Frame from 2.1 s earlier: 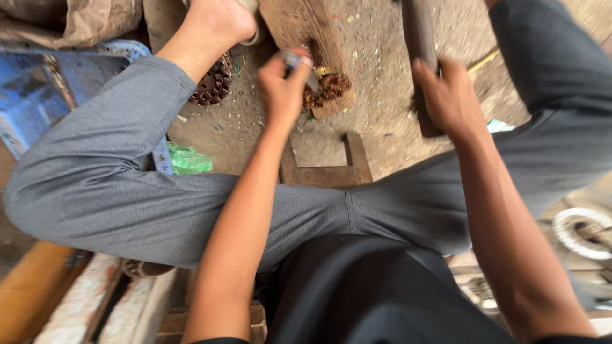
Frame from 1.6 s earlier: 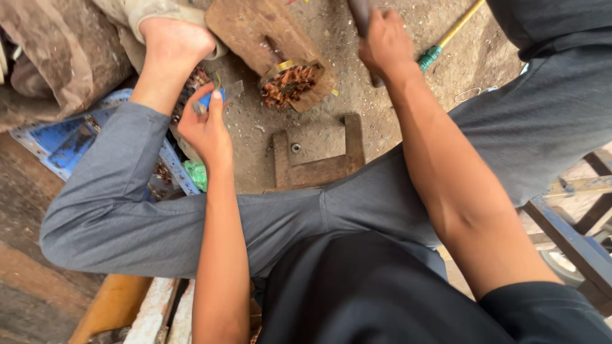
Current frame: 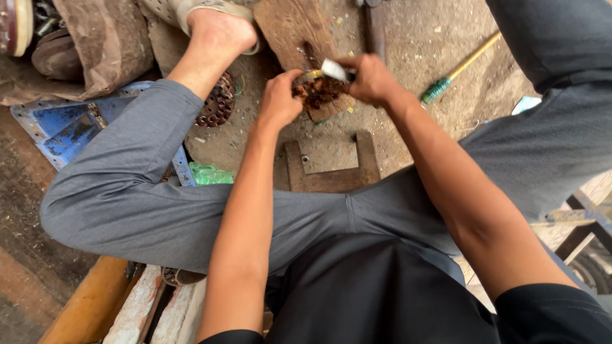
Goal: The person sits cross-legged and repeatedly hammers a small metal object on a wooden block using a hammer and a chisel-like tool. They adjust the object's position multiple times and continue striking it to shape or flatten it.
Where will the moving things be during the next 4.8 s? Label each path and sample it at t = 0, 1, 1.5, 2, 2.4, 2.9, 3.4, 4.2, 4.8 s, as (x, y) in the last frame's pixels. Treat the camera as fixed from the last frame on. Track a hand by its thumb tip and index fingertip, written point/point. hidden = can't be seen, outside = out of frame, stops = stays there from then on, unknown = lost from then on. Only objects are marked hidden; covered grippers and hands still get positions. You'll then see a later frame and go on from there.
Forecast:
flat chisel with blue grip: (340, 73) (330, 75) outside (396, 11) (583, 81) (567, 39) (548, 35) (517, 47) (356, 99)
dark copper-wound stator with steel rim: (214, 101) (214, 101) (214, 101) (214, 101) (214, 101) (200, 86) (199, 181) (270, 128) (341, 147)
left hand: (297, 95)/(298, 70) (105, 32)/outside unknown
right hand: (340, 86)/(333, 62) (338, 91)/(350, 70) outside (389, 33)/(396, 26) (549, 38)/(553, 26) (528, 49)/(536, 46) (510, 44)/(518, 41) (476, 66)/(483, 51) (352, 135)/(332, 100)

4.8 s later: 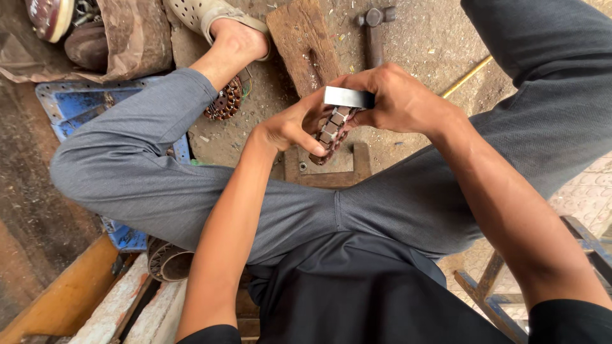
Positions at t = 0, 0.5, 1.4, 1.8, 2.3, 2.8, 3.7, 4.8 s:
flat chisel with blue grip: (352, 97) (339, 63) (335, 80) (334, 77) (399, 305) hidden hidden (335, 100)
dark copper-wound stator with steel rim: (333, 129) (301, 87) (310, 91) (311, 88) (315, 90) (314, 95) (315, 93) (321, 84)
left hand: (315, 153)/(351, 80) (320, 94)/(315, 75) (319, 100)/(318, 83) (316, 98)/(320, 89) (327, 98)/(316, 78) (329, 92)/(319, 76) (331, 93)/(321, 77) (321, 100)/(328, 80)
right hand: (347, 130)/(330, 97) (329, 93)/(336, 75) (337, 94)/(340, 79) (337, 93)/(342, 64) (409, 289)/(402, 281) outside/(396, 336) (385, 239)/(364, 210) (351, 128)/(341, 102)

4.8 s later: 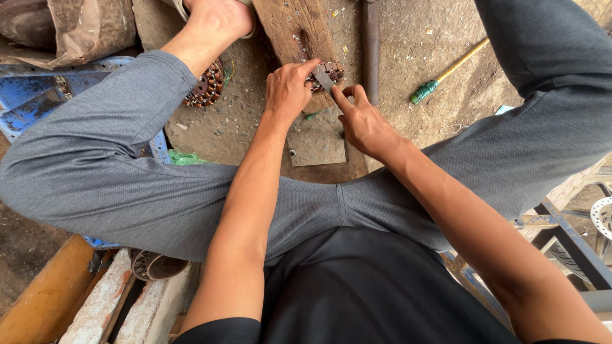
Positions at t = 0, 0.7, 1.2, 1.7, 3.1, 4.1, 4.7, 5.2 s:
flat chisel with blue grip: (328, 83) (328, 81) (326, 83) (328, 83) (334, 83) (318, 67) (302, 70) (288, 72)
left hand: (310, 81)/(318, 59) (311, 80)/(319, 59) (311, 77)/(320, 58) (312, 77)/(322, 58) (310, 71)/(323, 54) (317, 75)/(326, 58) (328, 73)/(324, 59) (298, 82)/(306, 69)
right hand: (345, 115)/(334, 86) (341, 116)/(336, 87) (336, 107)/(331, 85) (339, 112)/(335, 89) (341, 89)/(333, 84) (328, 57)/(329, 53) (314, 51)/(316, 42) unknown

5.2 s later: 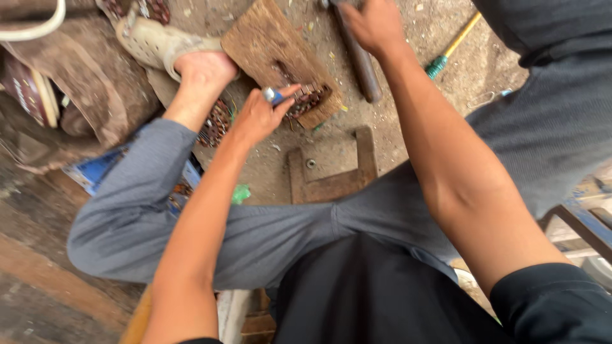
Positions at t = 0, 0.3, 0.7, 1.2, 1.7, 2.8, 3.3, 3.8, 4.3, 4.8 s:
ball-peen hammer: (343, 44) (351, 38) (358, 31) (310, 67) (308, 98) (371, 110) (369, 123) (359, 118) (311, 124) (325, 80)
flat chisel with blue grip: (278, 97) (266, 109) (275, 110) (294, 84) (321, 72) (293, 71) (292, 72) (309, 74) (311, 86) (318, 85)
left hand: (289, 103)/(295, 87) (290, 111)/(294, 95) (296, 111)/(300, 97) (308, 91)/(312, 80) (328, 79)/(319, 80) (313, 85)/(316, 76) (311, 85)/(313, 74) (319, 86)/(316, 88) (319, 92)/(314, 94) (324, 93)/(313, 98)

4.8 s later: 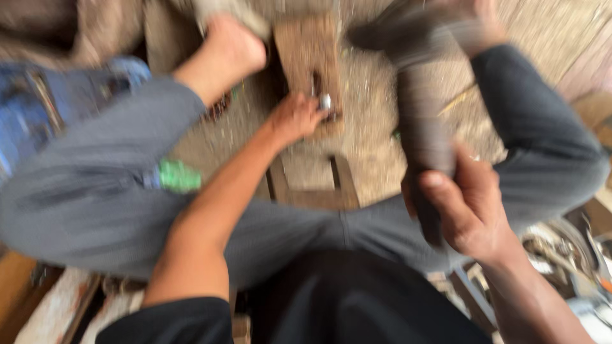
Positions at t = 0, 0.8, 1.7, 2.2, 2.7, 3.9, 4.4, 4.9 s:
ball-peen hammer: (424, 115) (365, 146) (364, 147) (441, 117) (379, 143) (507, 204) (509, 208) (513, 195)
flat chisel with blue grip: (324, 104) (322, 107) (325, 111) (327, 114) (325, 117) hidden (299, 112) (300, 101)
left hand: (328, 114)/(312, 113) (325, 115)/(316, 110) (327, 119)/(322, 110) (326, 123)/(326, 116) (327, 124)/(323, 117) (314, 82)/(305, 90) (309, 91)/(292, 85) (302, 102)/(290, 95)
right hand: (398, 168)/(396, 165) (386, 165)/(392, 166) (383, 167)/(389, 166) (403, 163)/(396, 163) (385, 168)/(384, 174) (514, 219)/(479, 212) (521, 223)/(481, 218) (525, 207)/(483, 211)

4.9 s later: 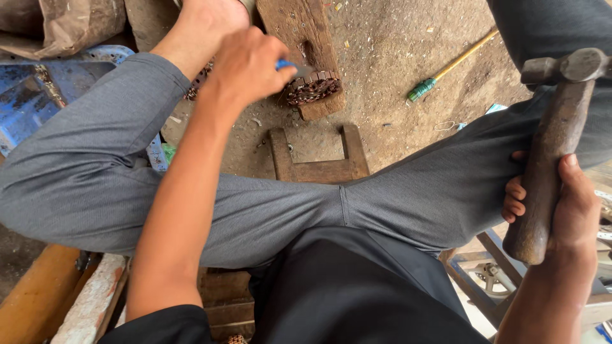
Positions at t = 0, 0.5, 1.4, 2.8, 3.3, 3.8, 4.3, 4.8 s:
ball-peen hammer: (557, 143) (570, 139) outside (519, 125) (359, 124) (391, 100) (505, 120) (531, 154)
flat chisel with blue grip: (290, 67) (315, 73) hidden (315, 65) (321, 70) (326, 74) (314, 63) (275, 29)
left hand: (291, 67)/(279, 62) (309, 72)/(296, 64) (323, 62)/(310, 66) (325, 67)/(316, 90) (326, 79)/(317, 87) (329, 80)/(318, 61) (321, 67)/(306, 78) (293, 46)/(293, 37)
right hand: (574, 156)/(520, 168) (591, 159)/(537, 164) (592, 133)/(599, 169) (513, 139)/(493, 140) (361, 152)/(362, 152) (376, 140)/(375, 140) (498, 154)/(481, 151) (533, 171)/(501, 169)

